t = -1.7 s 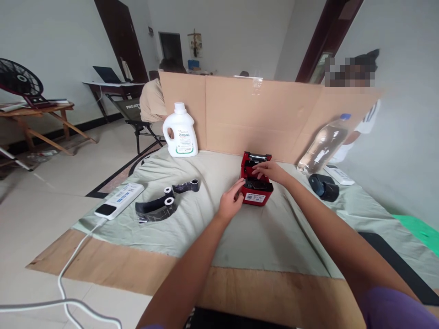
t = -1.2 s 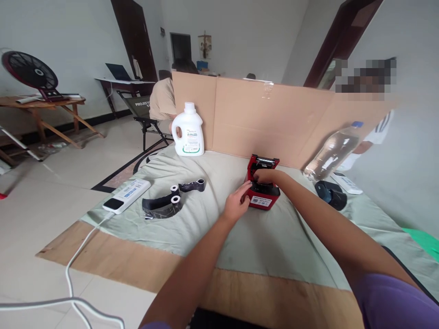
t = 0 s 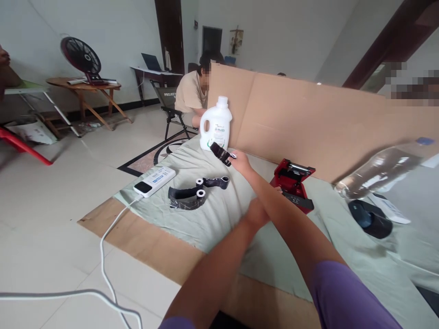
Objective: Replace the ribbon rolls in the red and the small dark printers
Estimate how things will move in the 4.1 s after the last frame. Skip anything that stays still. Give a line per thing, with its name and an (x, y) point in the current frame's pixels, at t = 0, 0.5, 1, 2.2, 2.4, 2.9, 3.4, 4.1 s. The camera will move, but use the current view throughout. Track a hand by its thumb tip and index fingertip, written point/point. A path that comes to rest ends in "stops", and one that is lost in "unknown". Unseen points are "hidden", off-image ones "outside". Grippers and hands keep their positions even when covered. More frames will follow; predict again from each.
black ribbon roll with white core: (223, 154) (212, 169) stops
black ribbon roll with white core: (194, 199) (194, 199) (196, 198) (327, 201) (309, 193) (296, 197) (298, 188) hidden
right hand: (230, 158)/(229, 156) (219, 162)/(216, 155) (203, 201)/(197, 195) (339, 186)/(320, 183) (306, 179)/(300, 179) (287, 188)/(280, 188) (318, 167)/(313, 170) (308, 195)/(302, 181)

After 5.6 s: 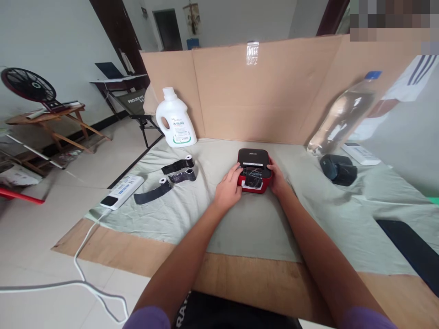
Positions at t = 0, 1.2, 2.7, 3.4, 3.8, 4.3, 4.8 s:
red printer with black lid: (254, 171) (252, 171) (183, 148) stops
small dark printer: (338, 170) (338, 170) (338, 170) (338, 170) (335, 169) (272, 172) (249, 174)
black ribbon roll with white core: (181, 164) (181, 163) (163, 175) stops
left hand: (237, 186)/(243, 169) (183, 165)/(186, 161) (171, 144)/(175, 146) (241, 196)/(246, 184) (244, 206)/(249, 193) (245, 209)/(248, 195) (240, 206)/(247, 200)

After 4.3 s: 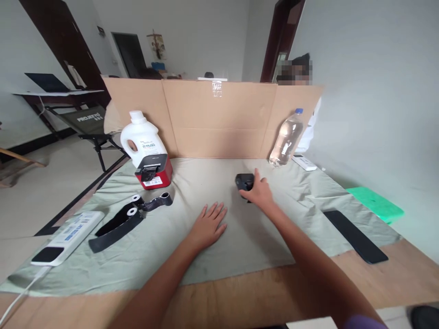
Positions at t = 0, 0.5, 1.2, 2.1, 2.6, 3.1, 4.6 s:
small dark printer: (245, 185) (225, 190) (227, 194) stops
left hand: (226, 225)/(227, 210) (221, 223)/(227, 216) (219, 186)/(219, 187) (218, 188)/(213, 190) (219, 188)/(214, 191) (219, 189)/(214, 191) (215, 183)/(218, 181)
right hand: (241, 190)/(258, 170) (218, 195)/(235, 177) (241, 183)/(237, 182) (241, 183)/(237, 183) (240, 186)/(234, 190) stops

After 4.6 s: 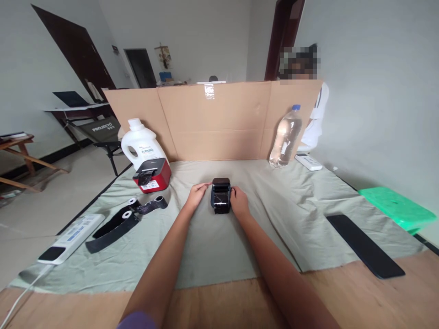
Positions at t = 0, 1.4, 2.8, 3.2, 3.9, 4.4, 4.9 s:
black ribbon roll with white core: (128, 207) (128, 207) (128, 207) (139, 191) (219, 196) (222, 190) (222, 195)
black ribbon roll with white core: (221, 199) (206, 180) (141, 230) stops
left hand: (208, 185)/(212, 184) (197, 181)/(197, 180) (139, 206)/(140, 198) (135, 180)/(136, 179) (219, 186)/(216, 179) (229, 200)/(214, 186) (228, 204)/(221, 194)
right hand: (233, 190)/(229, 190) (233, 189)/(229, 189) (233, 189)/(228, 188) (232, 188)/(229, 186) (221, 176)/(217, 169) (225, 181)/(220, 179) (224, 184)/(222, 178)

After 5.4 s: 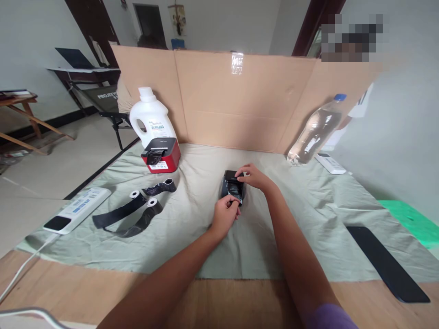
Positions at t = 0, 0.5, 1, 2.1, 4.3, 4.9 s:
red printer with black lid: (163, 155) (163, 155) (163, 155) (163, 155) (235, 178) (234, 179)
small dark printer: (233, 186) (232, 186) (234, 187) (300, 172) (315, 179) (315, 179)
left hand: (238, 204)/(239, 204) (236, 202)/(239, 201) (224, 188)/(224, 176) (297, 182)/(291, 172) (223, 183)/(220, 170) (223, 185)/(216, 170)
right hand: (237, 178)/(235, 176) (233, 178)/(235, 170) (237, 178)/(238, 175) (330, 167)/(305, 168) (233, 195)/(249, 167) (234, 195)/(250, 171)

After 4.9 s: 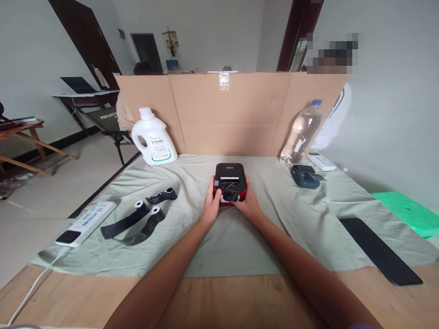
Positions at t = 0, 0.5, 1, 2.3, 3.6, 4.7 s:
black ribbon roll with white core: hidden hidden hidden (212, 177) (180, 176) (186, 179)
left hand: (219, 189)/(213, 176) (218, 189)/(217, 183) (219, 189)/(218, 186) (213, 189)/(219, 182) (178, 181)/(177, 177) (183, 181)/(179, 174)
right hand: (230, 198)/(243, 174) (230, 198)/(245, 174) (233, 196)/(244, 173) (219, 166)/(220, 165) (180, 172)/(183, 165) (186, 169)/(187, 175)

